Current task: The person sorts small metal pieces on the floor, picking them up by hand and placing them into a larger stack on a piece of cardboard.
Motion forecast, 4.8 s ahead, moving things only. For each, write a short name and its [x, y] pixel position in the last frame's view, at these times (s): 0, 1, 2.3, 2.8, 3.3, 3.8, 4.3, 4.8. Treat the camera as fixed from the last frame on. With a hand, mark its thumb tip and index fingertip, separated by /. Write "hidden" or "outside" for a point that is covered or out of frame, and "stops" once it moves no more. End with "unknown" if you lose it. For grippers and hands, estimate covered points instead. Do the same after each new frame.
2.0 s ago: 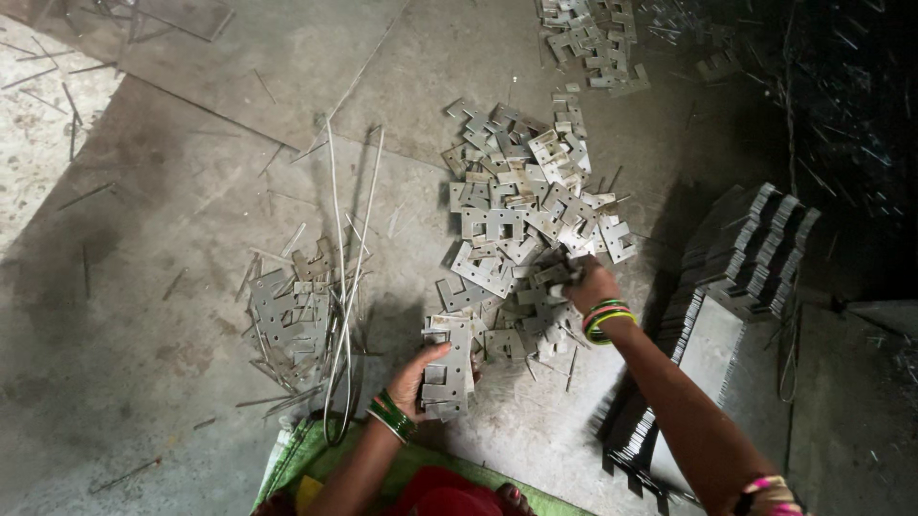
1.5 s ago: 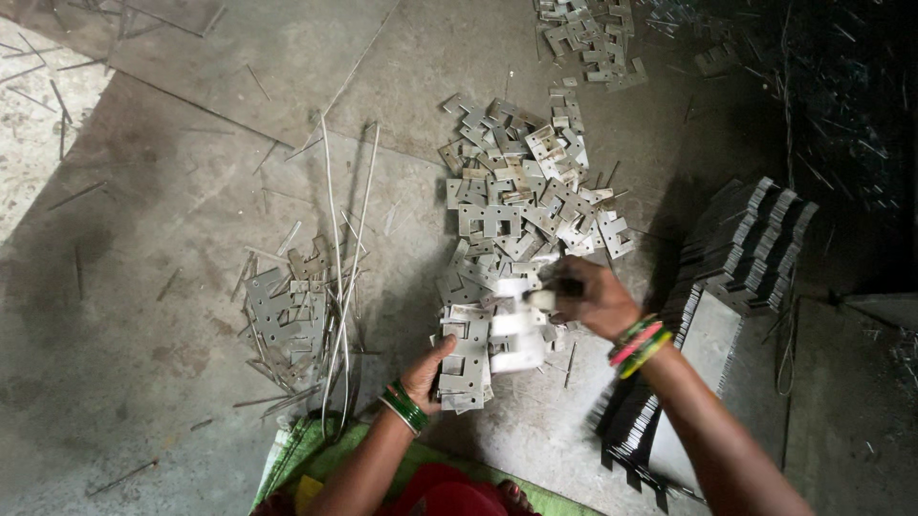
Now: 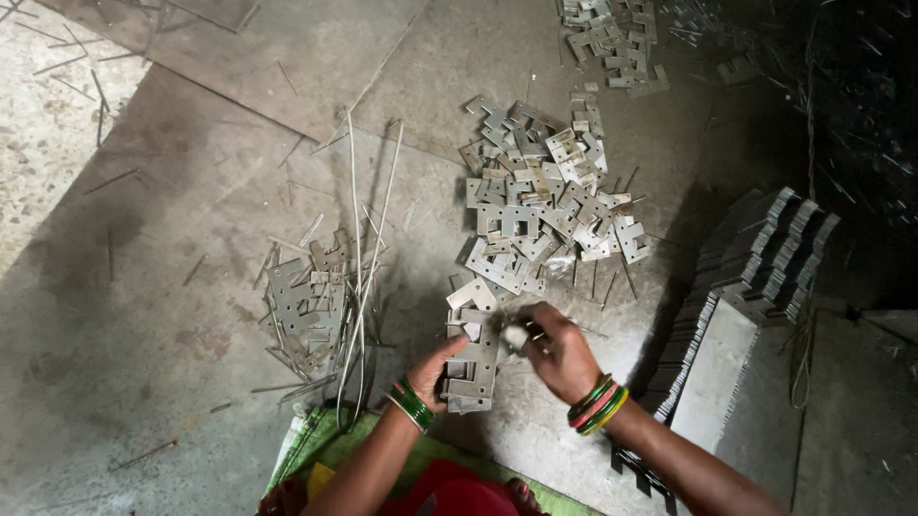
stack of E-shaped metal plates: [472, 358] [462, 361] [451, 363] [446, 359] [431, 355] [449, 360] stops
left hand: [463, 339]/[482, 342] [444, 338]/[474, 335] [429, 334]/[446, 328] [423, 326]/[449, 326] [411, 329]/[434, 326] [425, 327]/[452, 331] stops
right hand: [524, 340]/[516, 312] [546, 333]/[554, 316] [545, 345]/[545, 310] [516, 318]/[518, 300] [496, 358]/[504, 335] [532, 347]/[533, 316] [537, 344]/[529, 322] [518, 293]/[512, 269]

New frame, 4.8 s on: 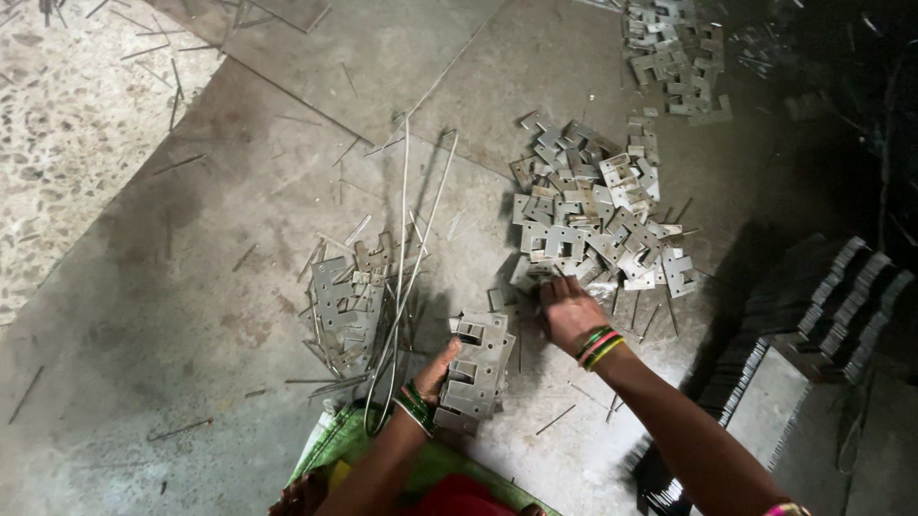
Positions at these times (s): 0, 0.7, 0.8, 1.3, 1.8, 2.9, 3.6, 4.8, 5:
stack of E-shaped metal plates: [476, 370] [477, 373] [478, 372] [475, 362] [479, 363] [464, 365] [452, 351] [556, 407] [596, 444]
left hand: [458, 340]/[486, 345] [457, 338]/[491, 346] [457, 337]/[490, 344] [449, 339]/[485, 341] [453, 342]/[482, 342] [440, 344]/[466, 347] [427, 330]/[451, 331] [548, 377]/[568, 367] [582, 407]/[593, 406]
right hand: [558, 312]/[554, 288] [573, 327]/[572, 292] [570, 324]/[569, 285] [576, 326]/[577, 311] [542, 343]/[542, 335] [522, 355]/[529, 317] [596, 342]/[602, 332] [606, 424]/[620, 354] [643, 468]/[664, 404]

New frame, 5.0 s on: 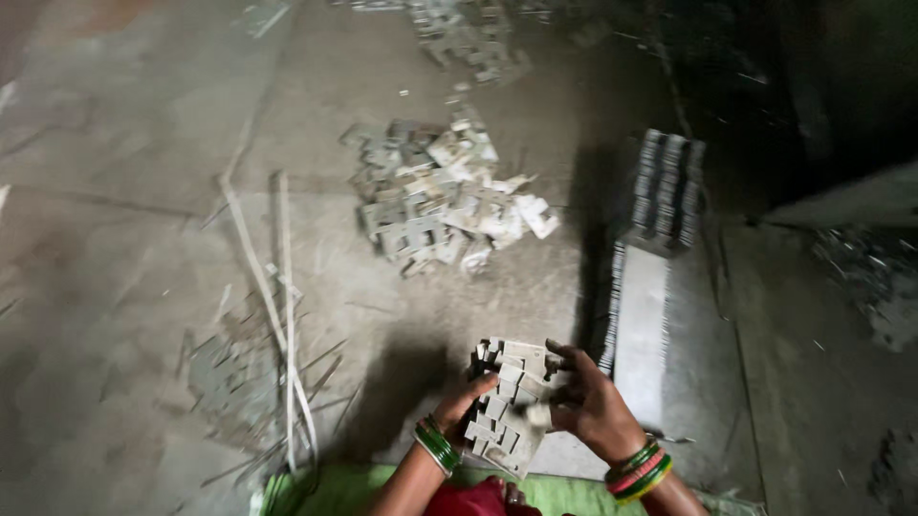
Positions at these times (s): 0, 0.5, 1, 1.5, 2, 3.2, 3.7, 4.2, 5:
stack of E-shaped metal plates: [514, 406] [684, 354] [689, 354] [710, 340] [704, 333] [703, 333] [707, 345] [704, 345] [692, 340]
long U-shaped metal wire: [281, 330] [512, 283] [640, 355] outside hidden hidden hidden hidden hidden
left hand: [495, 378]/[509, 370] [668, 386]/[667, 344] [690, 358]/[642, 338] [643, 298]/[641, 282] [643, 301]/[651, 288] [649, 300]/[658, 288] [660, 322]/[658, 309] [660, 327]/[658, 311] [662, 409]/[650, 369]
right hand: [548, 410]/[549, 346] [658, 397]/[734, 341] [642, 401]/[674, 353] [646, 404]/[706, 333] [684, 360]/[704, 331] [644, 407]/[691, 349] [645, 409]/[703, 346] [646, 414]/[697, 353] [650, 411]/[672, 345]

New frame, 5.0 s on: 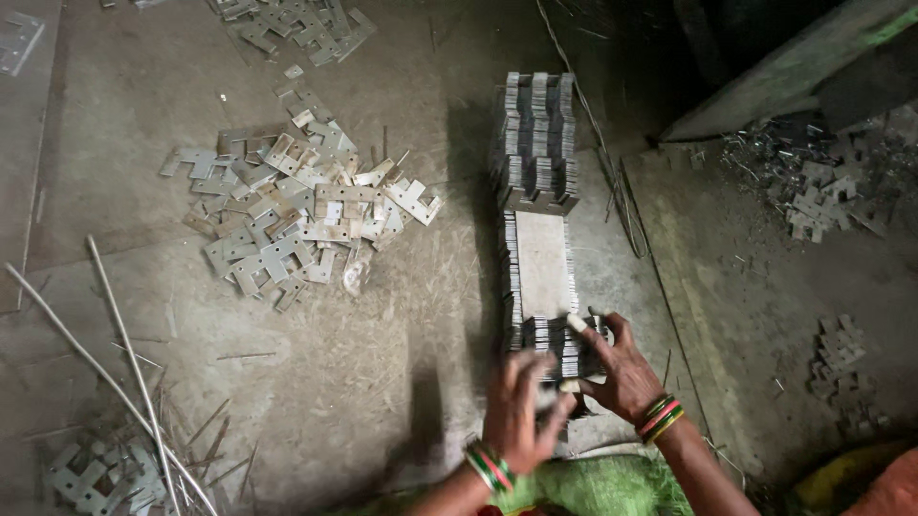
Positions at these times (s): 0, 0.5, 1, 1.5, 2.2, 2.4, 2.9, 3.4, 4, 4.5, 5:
stack of E-shaped metal plates: [559, 348] [541, 222] [563, 223] [560, 211] stops
long U-shaped metal wire: hidden hidden hidden hidden hidden [304, 289] [398, 355] [454, 324] [433, 231] [352, 130] [397, 340]
left hand: [567, 402]/[550, 360] [586, 462]/[573, 419] [457, 401]/[435, 367] [162, 417]/[112, 425] [293, 357]/[278, 347] [318, 352]/[303, 345] [329, 358]/[314, 355] [339, 365]/[319, 359] [342, 421]/[276, 367] [327, 421]/[287, 362] [343, 432]/[265, 364]
right hand: [572, 386]/[579, 317] [547, 264]/[547, 201] [554, 264]/[569, 200] [379, 430]/[372, 395] [328, 406]/[325, 364] [371, 308]/[365, 279] [455, 370]/[453, 337] [471, 331]/[478, 306] [449, 247]/[461, 218] [380, 141]/[385, 126] [442, 355]/[448, 329]

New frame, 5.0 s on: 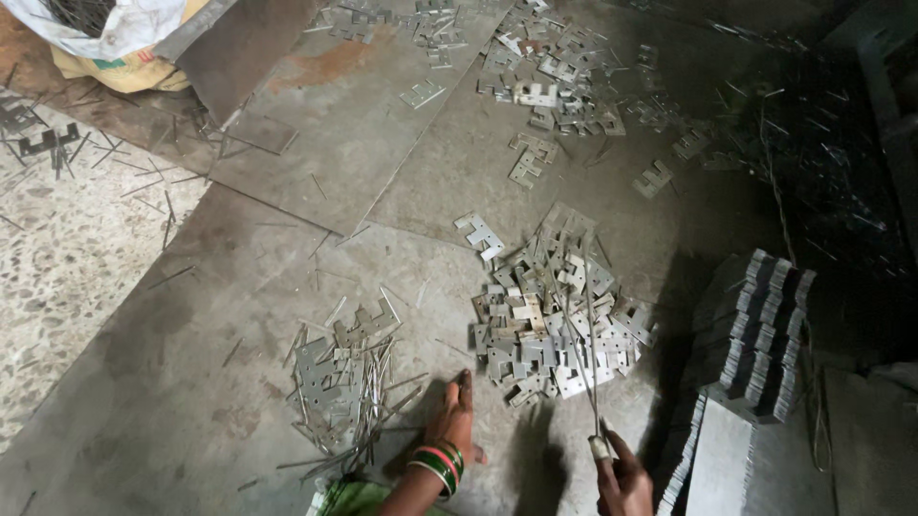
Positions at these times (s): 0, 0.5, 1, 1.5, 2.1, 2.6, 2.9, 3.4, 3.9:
long U-shaped metal wire: [592, 401] [551, 366] [451, 344] [360, 325] [334, 339] stops
thin stack of E-shaped metal plates: hidden hidden hidden hidden hidden [516, 410] [510, 428] stops
left hand: [486, 460]/[461, 368] [486, 463]/[461, 371] [517, 390]/[505, 385] [372, 340]/[355, 324] [535, 396]/[541, 399] [511, 369]/[547, 388] [500, 378]/[523, 385] [517, 394]/[526, 387] [518, 386]/[532, 387]
right hand: [596, 445]/[605, 427] [572, 413]/[577, 395] [537, 485]/[547, 458] [661, 395]/[645, 370] [669, 401]/[636, 384] [608, 433]/[582, 402] [605, 435]/[587, 413] [621, 408]/[604, 401] [614, 363]/[622, 337]

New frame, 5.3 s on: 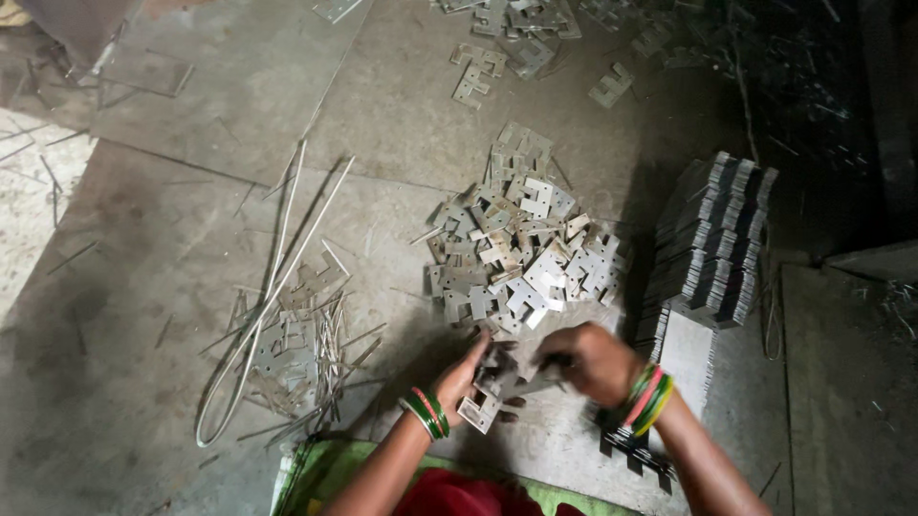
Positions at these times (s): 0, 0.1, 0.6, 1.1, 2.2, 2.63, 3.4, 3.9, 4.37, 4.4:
thin stack of E-shaped metal plates: [485, 393] [488, 405] [476, 379] [478, 367] [470, 354] [472, 346] [472, 349] [463, 362] [452, 365] [451, 366]
E-shaped metal plate: hidden hidden hidden [601, 254] [582, 257] [497, 325] hidden hidden hidden hidden
left hand: [487, 341]/[507, 350] [482, 333]/[501, 334] [466, 331]/[498, 344] [467, 322]/[490, 323] [478, 329]/[477, 312] [468, 315]/[476, 303] [448, 312]/[478, 307] [457, 328]/[472, 322] [428, 323]/[458, 314] [430, 324]/[460, 316]
right hand: [560, 363]/[539, 360] [559, 370]/[517, 363] [591, 306]/[591, 285] [590, 306]/[587, 297] [593, 264]/[604, 247] [572, 295]/[554, 274] [552, 285]/[568, 269] [572, 284]/[583, 277] [546, 308]/[553, 292] [548, 307]/[554, 291]

